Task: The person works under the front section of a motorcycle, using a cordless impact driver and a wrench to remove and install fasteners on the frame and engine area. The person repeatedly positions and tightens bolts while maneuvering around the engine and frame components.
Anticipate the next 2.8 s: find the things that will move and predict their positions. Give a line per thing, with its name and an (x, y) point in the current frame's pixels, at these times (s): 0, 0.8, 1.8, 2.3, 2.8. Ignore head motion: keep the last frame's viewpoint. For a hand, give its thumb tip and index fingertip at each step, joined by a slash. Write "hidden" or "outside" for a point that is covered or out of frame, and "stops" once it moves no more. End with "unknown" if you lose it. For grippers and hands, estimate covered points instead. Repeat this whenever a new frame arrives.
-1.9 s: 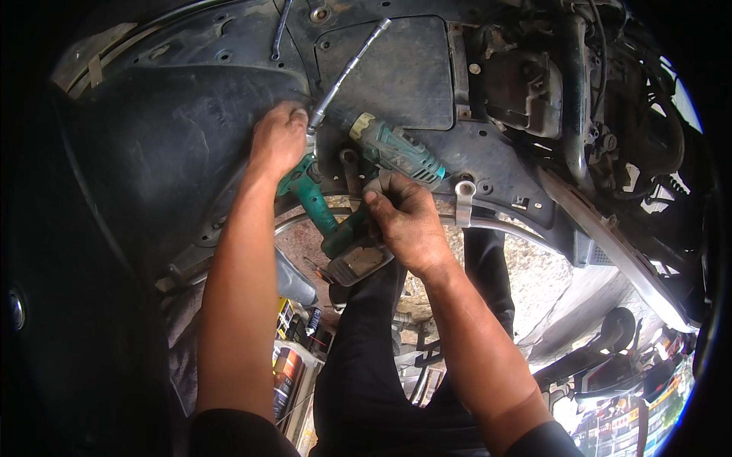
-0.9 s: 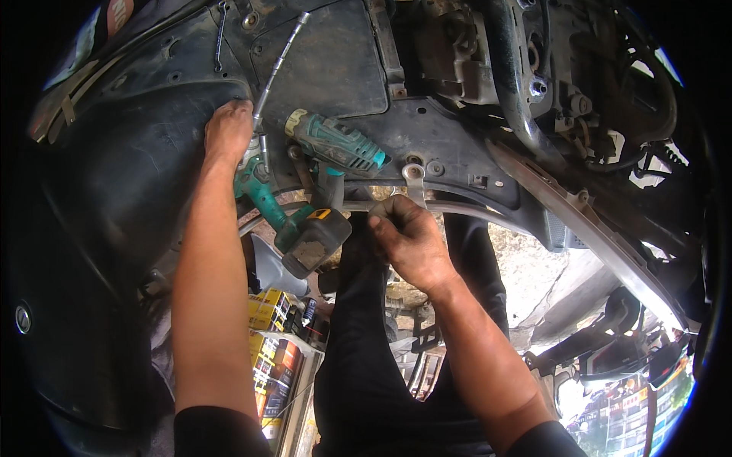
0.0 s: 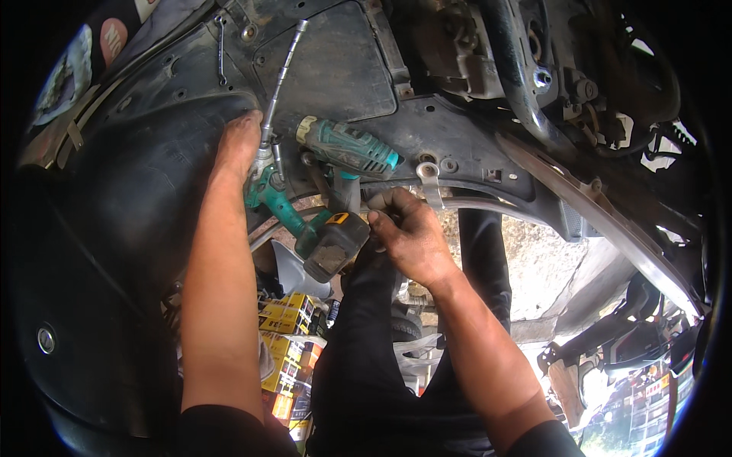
green cordless impact wrench: (267, 189) (268, 213) (271, 206) (236, 182) (236, 181)
slim chrome socket extension: (294, 43) (211, 75) (233, 51) (261, 29) (257, 28)
left hand: (254, 112)/(259, 126) (248, 168)/(242, 167) (251, 144)/(241, 146) (225, 120)/(210, 128) (211, 128)/(207, 132)
right hand: (373, 212)/(373, 212) (275, 163)/(277, 138) (345, 226)/(347, 219) (452, 171)/(446, 170) (437, 110)/(430, 109)

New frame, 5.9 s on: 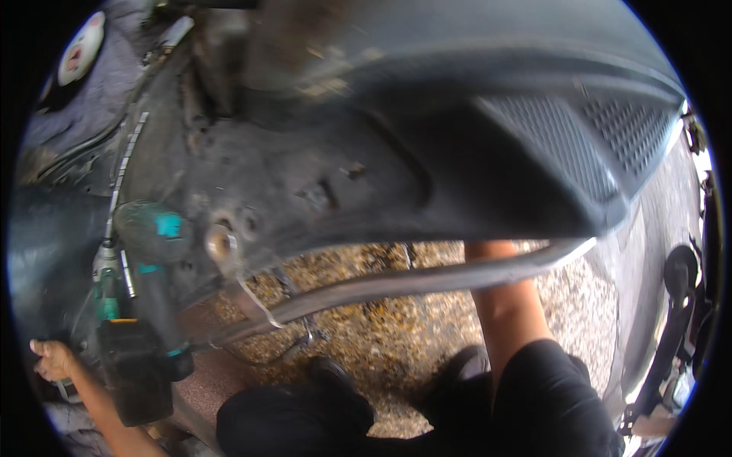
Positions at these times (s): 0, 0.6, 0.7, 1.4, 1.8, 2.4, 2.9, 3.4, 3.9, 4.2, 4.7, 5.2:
green cordless impact wrench: (109, 299) (109, 299) (109, 299) (125, 302) (134, 321) (108, 309) (81, 314) (89, 394) (84, 362) (82, 366) (89, 399) (115, 410)
slim chrome socket extension: (135, 135) (135, 135) (135, 135) (142, 138) (155, 148) (134, 155) (137, 146) (209, 138) (236, 105) (216, 113) (178, 164) (147, 189)
left hand: (32, 338)/(39, 363) (46, 339)/(44, 366) (44, 337)/(43, 365) (132, 169)/(126, 163) (150, 168)/(150, 170) (129, 175)/(135, 176) (118, 162)/(126, 169) (150, 169)/(166, 179) (187, 172)/(222, 171) (166, 167)/(205, 163) (138, 191)/(142, 215) (124, 210)/(128, 218)
right hand: (450, 169)/(454, 162) (418, 245)/(420, 238) (395, 295)/(393, 287) (261, 251)/(290, 243) (272, 242)/(298, 234) (148, 317)/(187, 302) (122, 362)/(136, 340) (110, 448)/(160, 436) (80, 416)/(136, 421) (90, 429)/(142, 430) outside/(166, 456) outside/(198, 449)

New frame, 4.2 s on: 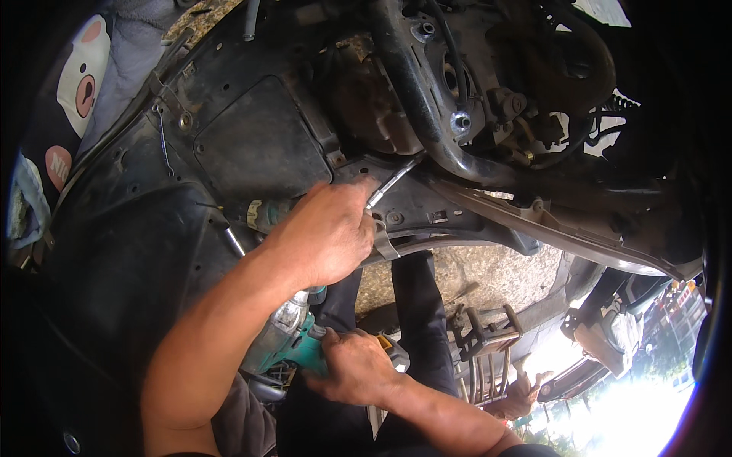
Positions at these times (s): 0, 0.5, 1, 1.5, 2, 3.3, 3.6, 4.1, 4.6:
green cordless impact wrench: (294, 340) (294, 359) (303, 350) (301, 340) (301, 343) (349, 329) (378, 342) (407, 339) (433, 308)
slim chrome socket extension: (393, 179) (341, 189) (278, 192) (258, 186) (240, 196) (200, 185) stops
left hand: (361, 212)/(373, 196) (320, 219)/(327, 232) (276, 222)/(283, 226) (256, 217)/(263, 220) (236, 224)/(243, 224) (363, 243)/(360, 217) (353, 298)/(345, 284) (418, 304)/(414, 296) (443, 311)/(439, 292)
right hand: (308, 375)/(332, 346) (321, 385)/(334, 355) (337, 369)/(343, 339) (337, 352)/(338, 326) (344, 350)/(338, 324) (370, 358)/(387, 331) (405, 348)/(405, 333) (438, 339)/(436, 326) (450, 332)/(461, 322)

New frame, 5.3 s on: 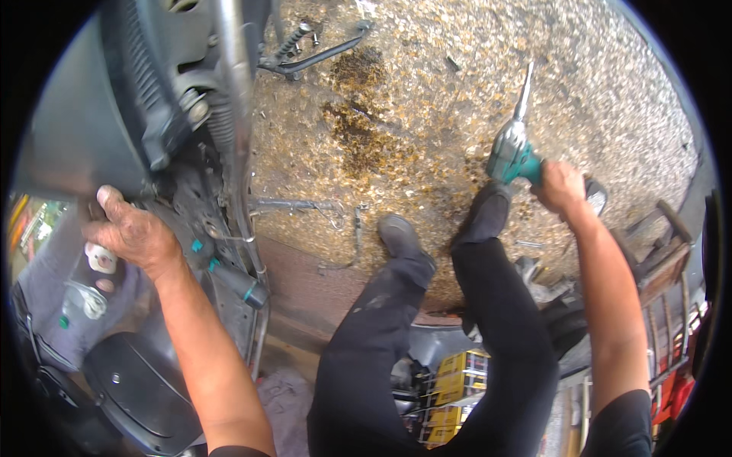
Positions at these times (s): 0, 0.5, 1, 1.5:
green cordless impact wrench: (515, 160) (531, 144) (539, 139) (547, 130)
left hand: (106, 191)/(92, 205) (106, 185)/(89, 190) (104, 205)/(90, 201) (174, 306)/(174, 300)
right hand: (540, 186)/(548, 181) (544, 169)/(553, 148) (549, 163)/(563, 146) (554, 150)/(561, 128)

